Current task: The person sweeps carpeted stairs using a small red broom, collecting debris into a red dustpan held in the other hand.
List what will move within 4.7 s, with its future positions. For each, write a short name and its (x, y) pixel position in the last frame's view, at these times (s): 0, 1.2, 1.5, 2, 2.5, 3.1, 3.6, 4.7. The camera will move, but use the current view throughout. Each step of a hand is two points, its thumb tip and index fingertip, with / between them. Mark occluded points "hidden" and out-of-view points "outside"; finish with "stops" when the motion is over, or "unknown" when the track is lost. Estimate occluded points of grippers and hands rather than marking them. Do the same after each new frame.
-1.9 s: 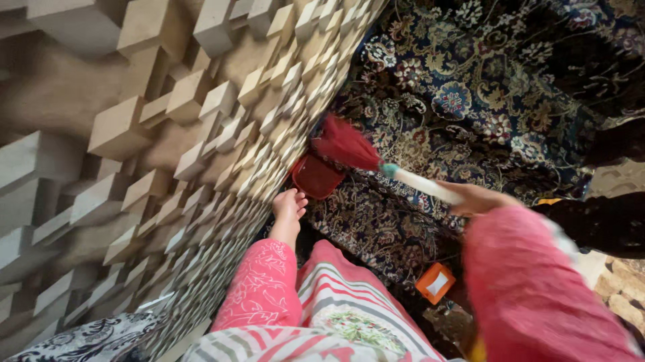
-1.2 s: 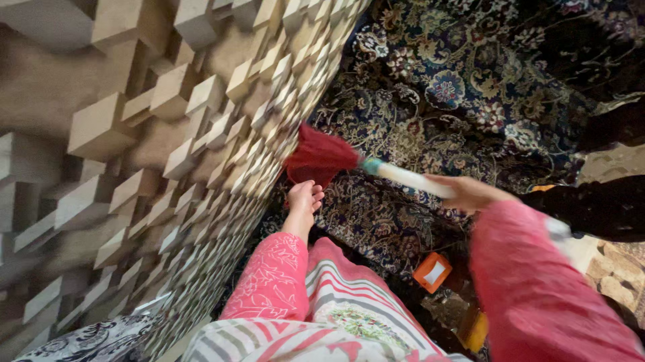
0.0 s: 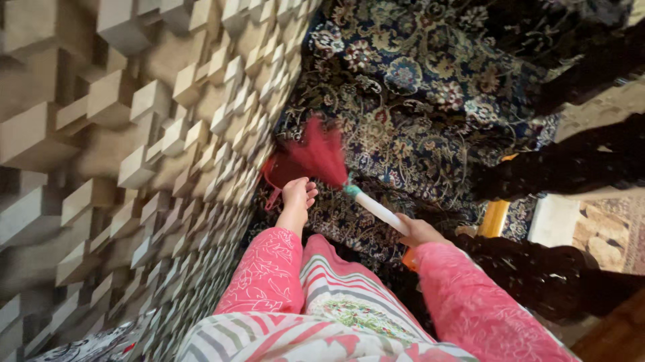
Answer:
small red broom with white handle: (354, 192) (468, 217) (444, 157) (315, 86) (358, 187) (509, 167) (365, 69) (387, 92)
left hand: (305, 180)/(308, 179) (321, 174)/(324, 173) (303, 171)/(305, 171) (283, 178)/(286, 177) (319, 167)/(322, 166) (335, 167)/(337, 167) (280, 163)/(284, 161) (316, 158)/(319, 157)
right hand: (401, 241)/(398, 216) (433, 254)/(435, 260) (419, 140)/(420, 140) (326, 124)/(329, 123) (426, 237)/(413, 210) (507, 160)/(505, 164) (327, 46)/(321, 50) (462, 134)/(449, 105)

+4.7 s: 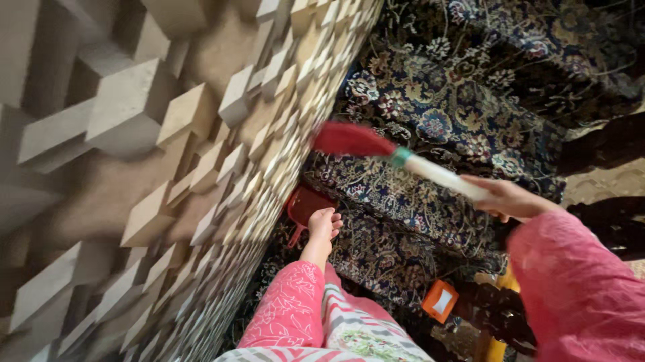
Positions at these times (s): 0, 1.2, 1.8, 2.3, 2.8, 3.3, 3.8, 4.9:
small red broom with white handle: (403, 158) (375, 194) (375, 208) (356, 234) (401, 235) (431, 245) (366, 253) (413, 235)
left hand: (329, 210)/(332, 209) (332, 205)/(335, 204) (329, 209)/(333, 208) (334, 216)/(337, 216) (338, 218)/(341, 217) (354, 221)/(356, 220) (347, 237)/(350, 236) (348, 228)/(352, 227)
right hand: (475, 207)/(461, 176) (451, 247)/(428, 214) (455, 234)/(431, 209) (414, 281)/(403, 250) (422, 300)/(426, 272) (442, 325)/(455, 294) (394, 325)/(396, 293) (401, 320)/(416, 302)

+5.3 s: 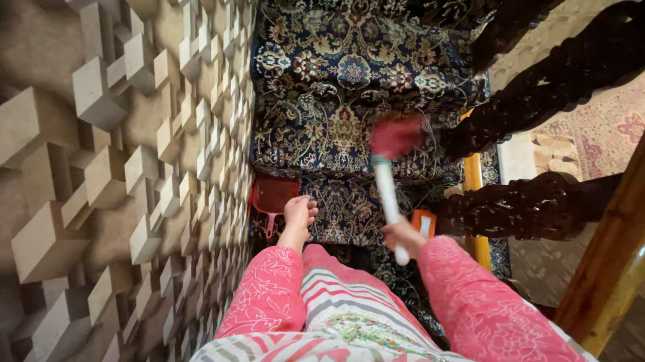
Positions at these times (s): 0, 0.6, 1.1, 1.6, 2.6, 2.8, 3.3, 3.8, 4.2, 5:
small red broom with white handle: (381, 165) (411, 162) (294, 172) (302, 154) (322, 150) (345, 153) (337, 149) (335, 147) (310, 183) (340, 139)
left hand: (305, 198)/(309, 196) (314, 193)/(318, 191) (291, 201)/(294, 199) (289, 201)/(292, 199) (290, 191)/(292, 189) (293, 190)/(296, 188) (295, 185)/(298, 184) (292, 184)/(295, 183) (294, 184)/(298, 183) (291, 191)/(294, 188)
right hand: (381, 228)/(387, 222) (418, 245)/(422, 233) (341, 231)/(339, 210) (359, 195)/(349, 168) (422, 187)/(403, 159) (395, 204)/(390, 177) (408, 205)/(401, 180) (428, 203)/(416, 175) (391, 216)/(378, 195) (440, 173)/(423, 147)

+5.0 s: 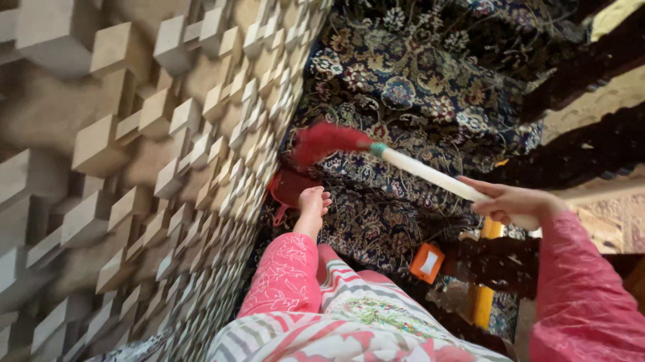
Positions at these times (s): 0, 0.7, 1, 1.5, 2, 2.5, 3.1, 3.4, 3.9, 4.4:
small red broom with white handle: (382, 151) (348, 171) (330, 168) (401, 175) (444, 223) (305, 153) (387, 158) (425, 166) (455, 185) (449, 203)
left hand: (320, 188)/(322, 187) (336, 188)/(338, 186) (314, 183)/(307, 178) (312, 192)/(296, 188) (330, 191)/(317, 187) (310, 182)/(301, 181) (306, 177)/(298, 177) (305, 176)/(300, 174) (307, 181)/(303, 178) (311, 187)/(314, 193)
right hand: (474, 208)/(463, 180) (397, 274)/(394, 248) (366, 245)/(364, 240) (368, 257)/(370, 251) (402, 246)/(401, 256) (339, 222)/(329, 223) (366, 219)/(369, 223) (404, 200)/(405, 206) (424, 191)/(425, 200) (411, 220)/(412, 227)

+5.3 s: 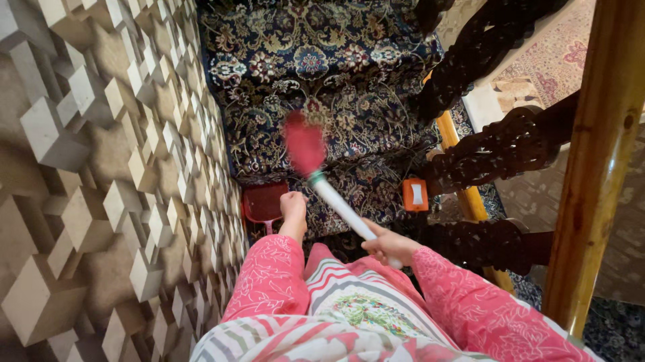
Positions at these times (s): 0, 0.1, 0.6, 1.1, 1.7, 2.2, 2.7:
small red broom with white handle: (319, 181) (299, 191) (416, 143) (270, 163) (282, 169) (294, 128) (286, 107)
left hand: (300, 195)/(305, 199) (303, 194)/(307, 198) (289, 197)/(292, 197) (268, 205)/(272, 203) (280, 203)/(286, 203) (284, 202)/(289, 199) (284, 199)/(290, 196)
right hand: (365, 246)/(360, 221) (367, 252)/(360, 222) (391, 180)/(398, 181) (339, 189)/(331, 171) (366, 155)/(342, 145) (352, 149)/(337, 132) (381, 110)/(361, 98)

